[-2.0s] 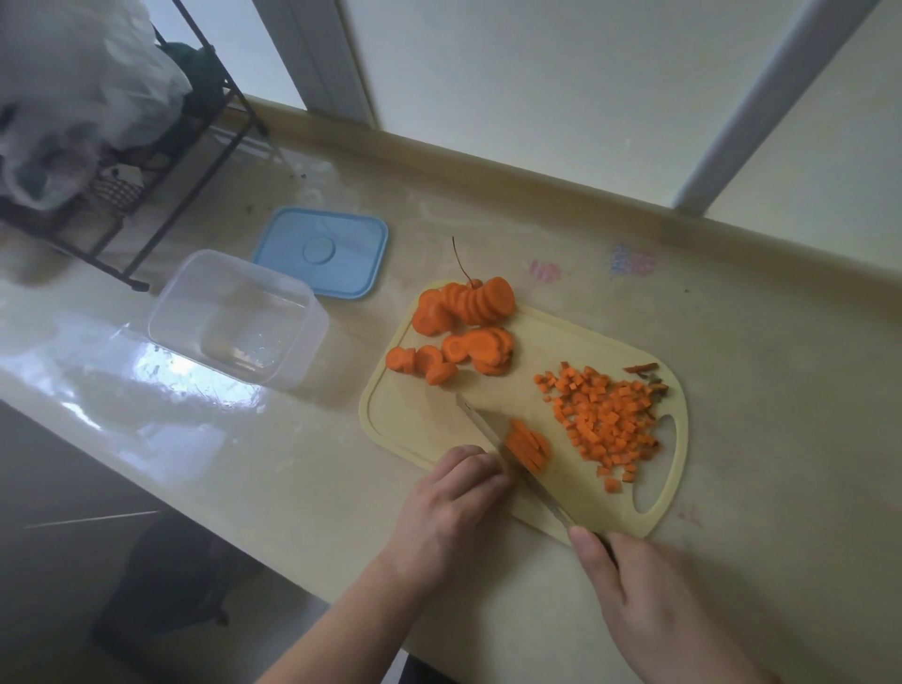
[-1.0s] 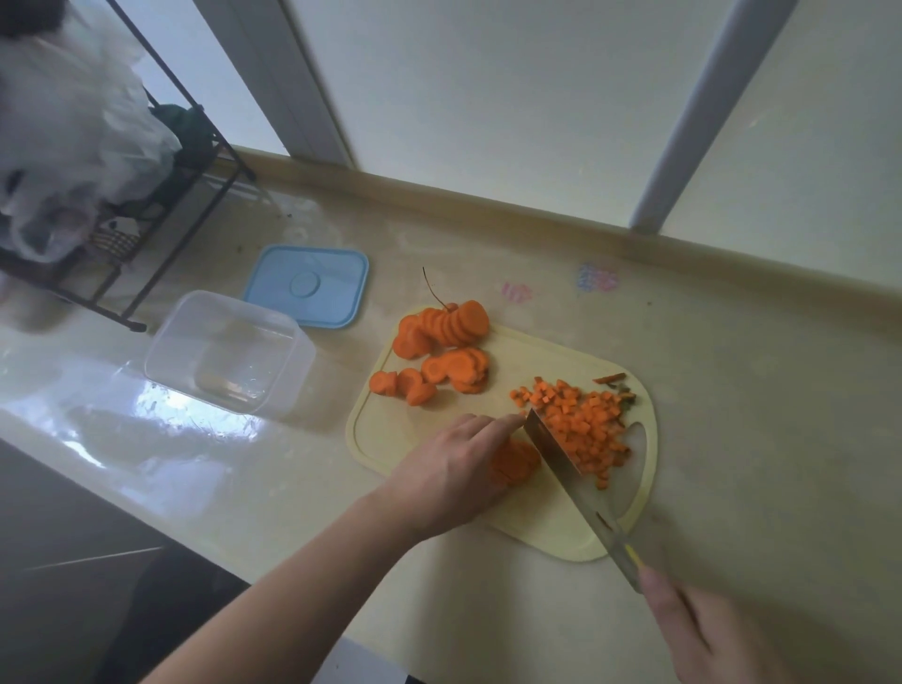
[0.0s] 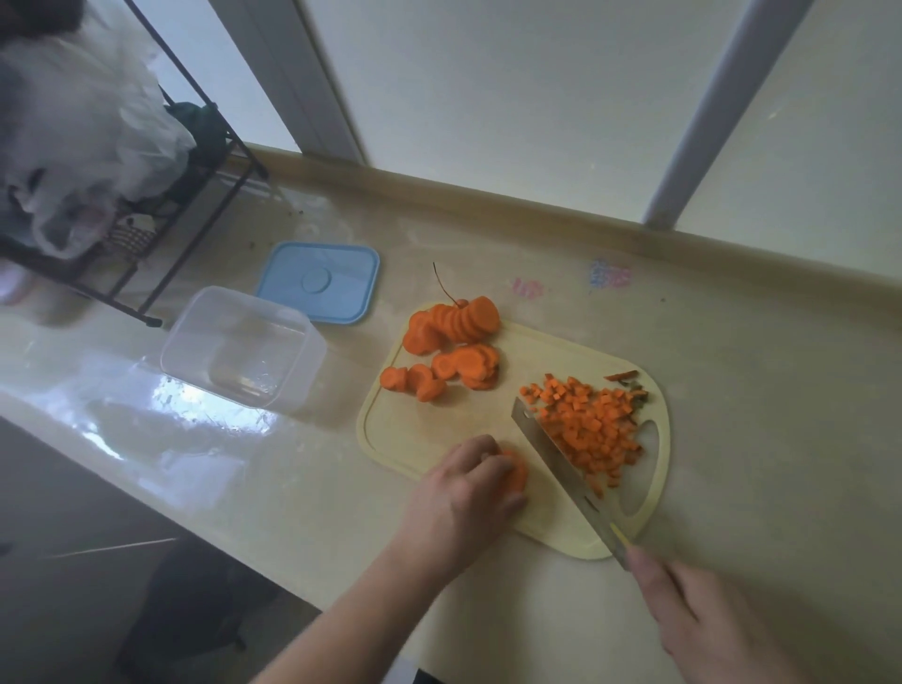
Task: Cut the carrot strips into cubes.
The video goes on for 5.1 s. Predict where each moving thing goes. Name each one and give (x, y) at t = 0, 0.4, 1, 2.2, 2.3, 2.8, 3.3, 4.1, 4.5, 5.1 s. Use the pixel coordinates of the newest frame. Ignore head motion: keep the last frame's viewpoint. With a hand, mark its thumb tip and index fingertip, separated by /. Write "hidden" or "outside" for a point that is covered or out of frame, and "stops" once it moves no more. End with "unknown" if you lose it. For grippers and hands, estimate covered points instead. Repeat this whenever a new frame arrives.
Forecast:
kitchen cleaver with black handle: (572, 484) (555, 476) (559, 493) (550, 491) (554, 500) (559, 463) (554, 506) (543, 482) (549, 513) (544, 479)
left hand: (520, 485)/(509, 462) (540, 487)/(520, 463) (534, 485)/(532, 474) (521, 495)/(525, 475) (520, 496)/(527, 472) (526, 491)/(524, 477) (514, 499)/(522, 480) (509, 504)/(520, 483) stops
right hand: (639, 545)/(640, 604) (618, 539)/(628, 587) (639, 557)/(654, 608) (633, 564)/(617, 580) (647, 588)/(624, 593) (622, 524)/(618, 569) (644, 599)/(630, 610) (625, 562)/(619, 585) (619, 582)/(637, 636) (616, 546)/(621, 592)

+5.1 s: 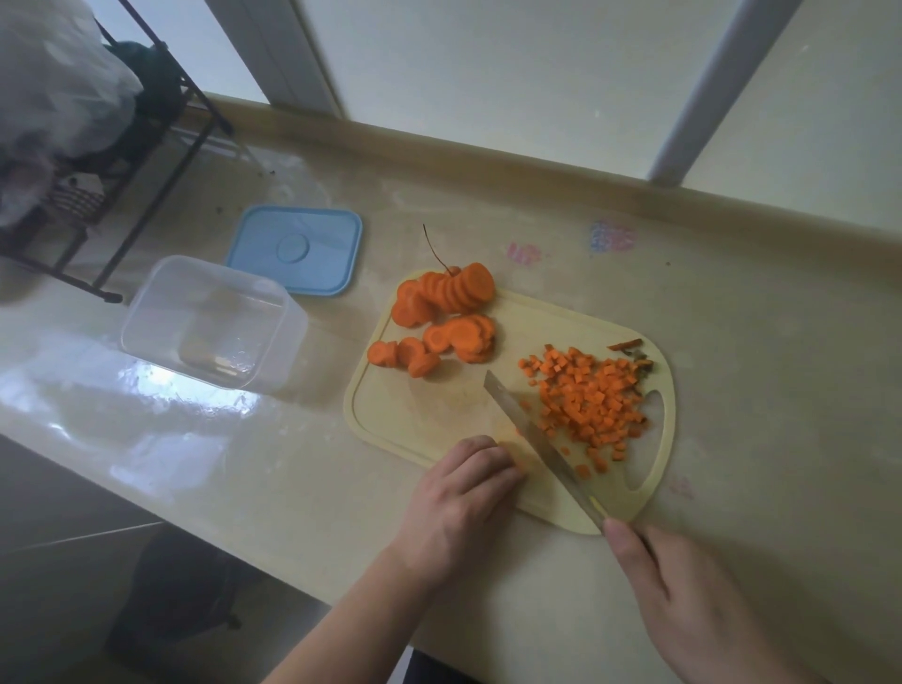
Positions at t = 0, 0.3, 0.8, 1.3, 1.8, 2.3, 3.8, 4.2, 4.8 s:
kitchen cleaver with black handle: (548, 456) (537, 485) (517, 463) (538, 453) (518, 487) (578, 429) (573, 464) (580, 470) (615, 462)
left hand: (506, 484)/(515, 464) (496, 487)/(506, 469) (504, 487)/(512, 466) (501, 487)/(506, 471) (493, 485)/(496, 477) (486, 476)/(486, 475) (475, 380)/(489, 363) (474, 359)/(481, 325) (468, 356)/(466, 351)
right hand: (631, 527)/(628, 568) (622, 553)/(619, 569) (587, 528)/(590, 564) (617, 524)/(617, 551) (599, 558)/(614, 585) (662, 500)/(680, 550) (618, 510)/(672, 525) (648, 526)/(689, 538) (694, 522)/(695, 536)

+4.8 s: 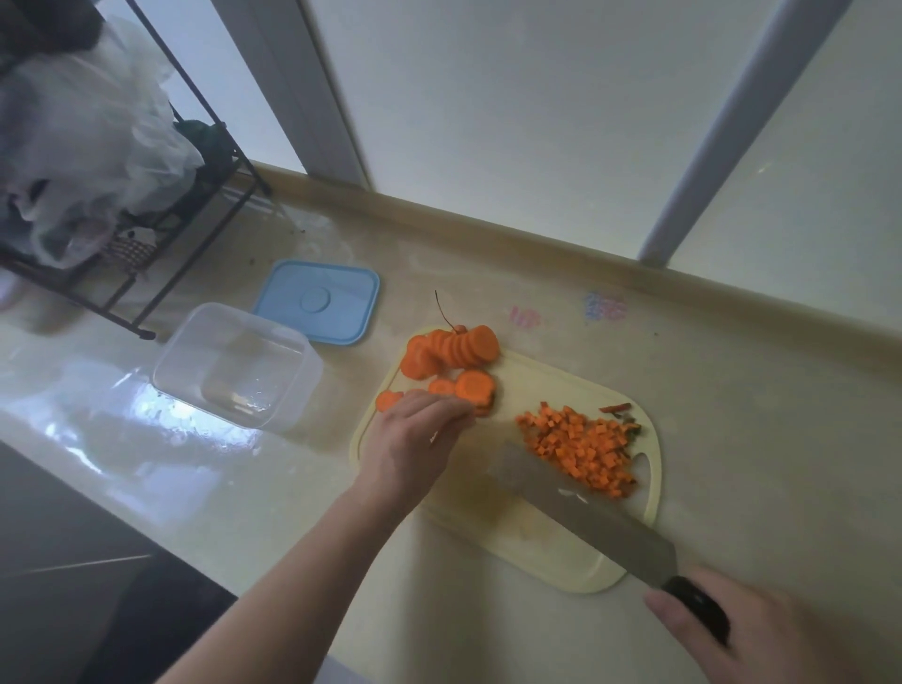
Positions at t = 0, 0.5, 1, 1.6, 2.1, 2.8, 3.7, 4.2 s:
kitchen cleaver with black handle: (599, 522) (592, 519) (613, 521) (567, 518) (540, 529) (547, 544) (534, 535) (508, 497)
small stack of carrot slices: (483, 343) (483, 343) (491, 407) (502, 497) hidden hidden (499, 498) hidden
left hand: (468, 411)/(467, 406) (486, 394)/(490, 381) (475, 357)/(497, 343) (498, 490)/(499, 475) (511, 512)/(514, 490) (496, 522)/(506, 504) stops
right hand: (667, 583)/(671, 599) (653, 598)/(654, 584) (683, 609)/(691, 606) (630, 601)/(635, 653) (577, 592)/(589, 627) (625, 616)/(627, 640) (613, 604)/(620, 641) (570, 554)/(591, 606)

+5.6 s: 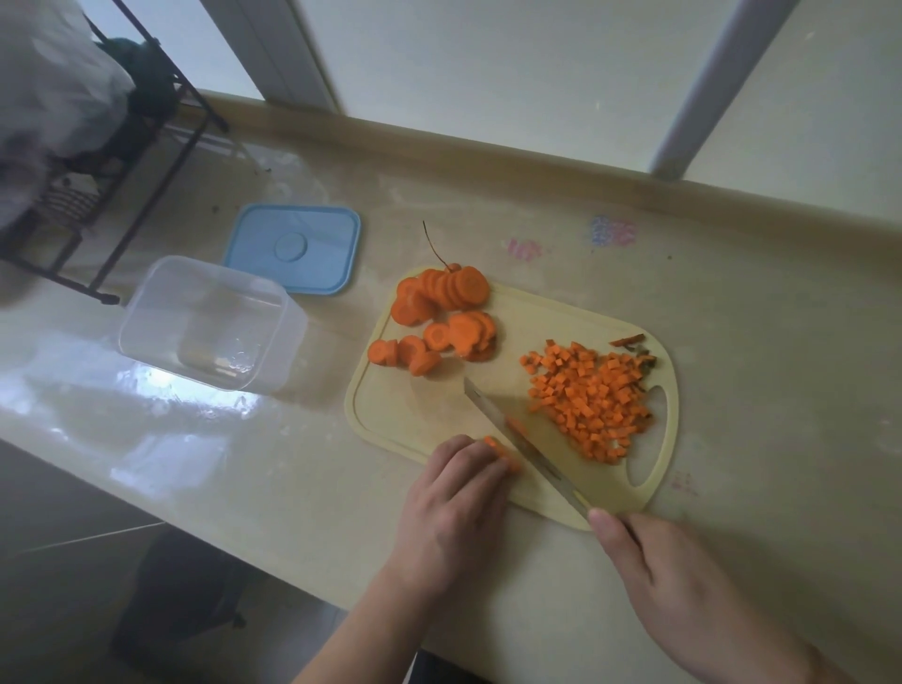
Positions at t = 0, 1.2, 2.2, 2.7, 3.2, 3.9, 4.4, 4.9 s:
kitchen cleaver with black handle: (534, 454) (519, 455) (514, 449) (517, 486) (502, 460) (516, 440) (656, 470) (667, 532)
small stack of carrot slices: (500, 454) (498, 455) (510, 438) (506, 434) (506, 435) (502, 446) (508, 438) (491, 443)
left hand: (503, 472)/(501, 457) (495, 478)/(496, 465) (482, 487)/(492, 465) (480, 482)/(489, 464) (478, 496)/(492, 476) (496, 474)/(492, 473) (502, 460)/(527, 407) (508, 486)/(510, 424)
right hand: (605, 516)/(636, 567) (590, 514)/(621, 563) (584, 507)/(615, 552) (610, 556)/(606, 562) (573, 510)/(603, 550) (609, 509)/(618, 535) (760, 554)/(749, 587) outside/(753, 586)

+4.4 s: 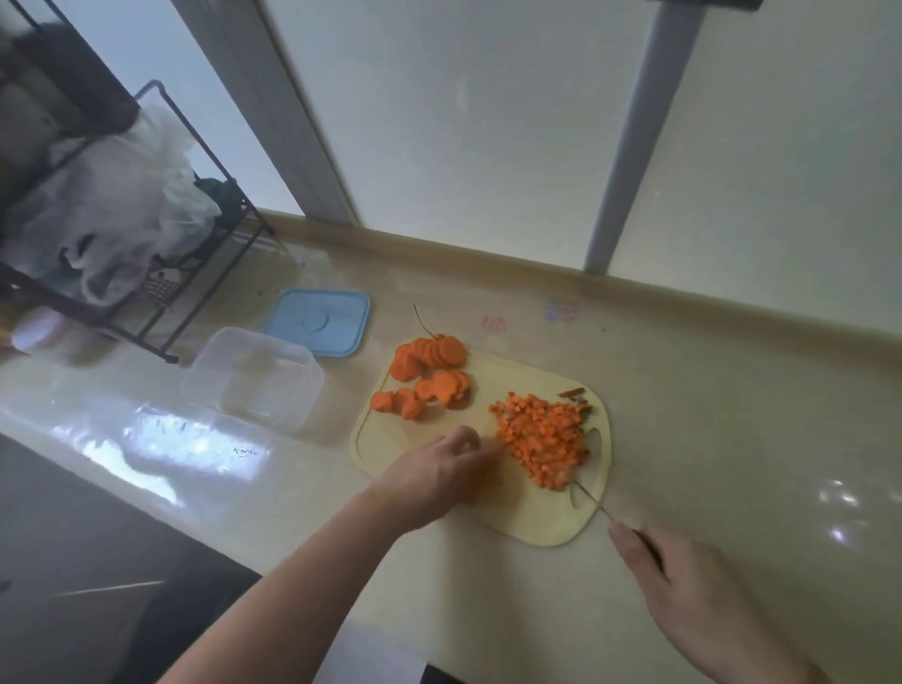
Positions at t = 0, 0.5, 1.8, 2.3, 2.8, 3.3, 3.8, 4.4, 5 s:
kitchen cleaver with black handle: (571, 478) (579, 525) (593, 559) (539, 502) (507, 494) (497, 488) (502, 473) (491, 486) (488, 461)
left hand: (472, 487)/(493, 445) (477, 508)/(479, 458) (487, 458)/(486, 458) (466, 498)/(485, 449) (472, 502)/(472, 464) (480, 490)/(477, 465) (485, 496)/(478, 452) (480, 486)/(484, 471) (481, 485)/(482, 472)
right hand: (625, 525)/(645, 571) (648, 614)/(653, 574) (629, 615)/(692, 653) (575, 565)/(606, 598) (541, 550)/(576, 610) (528, 539)/(551, 603) (530, 531)/(561, 584) (534, 541)/(543, 570) (526, 498)/(551, 561)

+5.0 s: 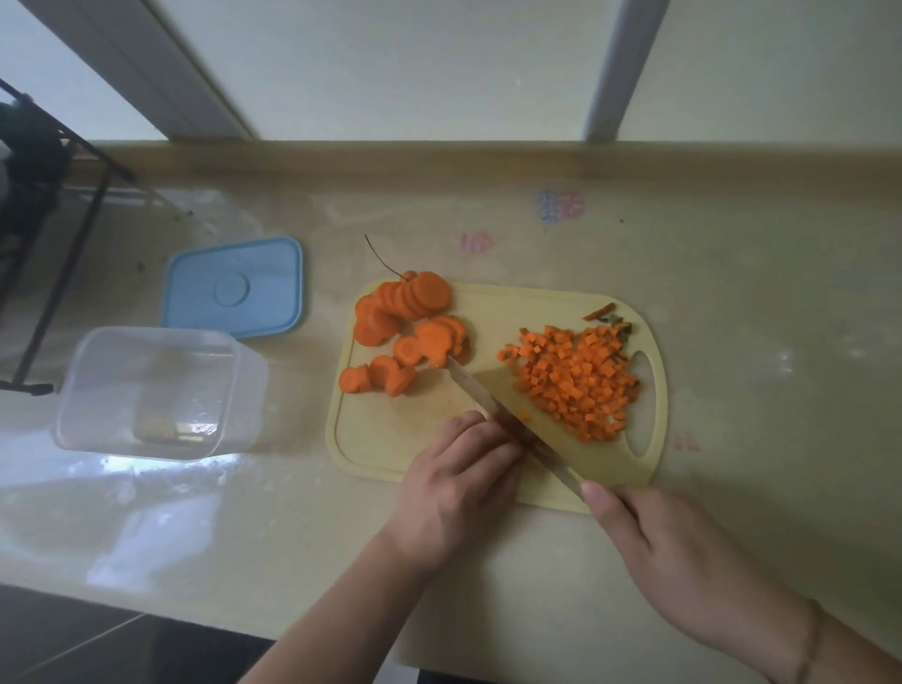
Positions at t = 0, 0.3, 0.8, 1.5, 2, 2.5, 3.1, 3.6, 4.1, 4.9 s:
kitchen cleaver with black handle: (523, 433) (541, 447) (540, 466) (543, 471) (527, 450) (535, 470) (519, 465) (540, 451) (529, 481) (515, 478)
small stack of carrot slices: (506, 433) (506, 433) hidden hidden hidden (504, 453) (509, 446) (500, 456) hidden hidden
left hand: (512, 456)/(511, 440) (510, 457)/(504, 448) (511, 458)/(510, 445) (508, 460)/(504, 451) (506, 461)/(503, 452) (503, 463)/(500, 452) (502, 464)/(503, 453) (501, 468)/(495, 461) (495, 472)/(496, 457) (487, 483)/(490, 466)
right hand: (597, 479)/(636, 542) (624, 513)/(640, 545) (622, 528)/(654, 580) (644, 542)/(666, 581) (607, 496)/(643, 558) (628, 544)/(657, 584) (599, 528)/(623, 570) (628, 523)/(642, 545) (623, 556)/(659, 590) (602, 545)/(640, 579)

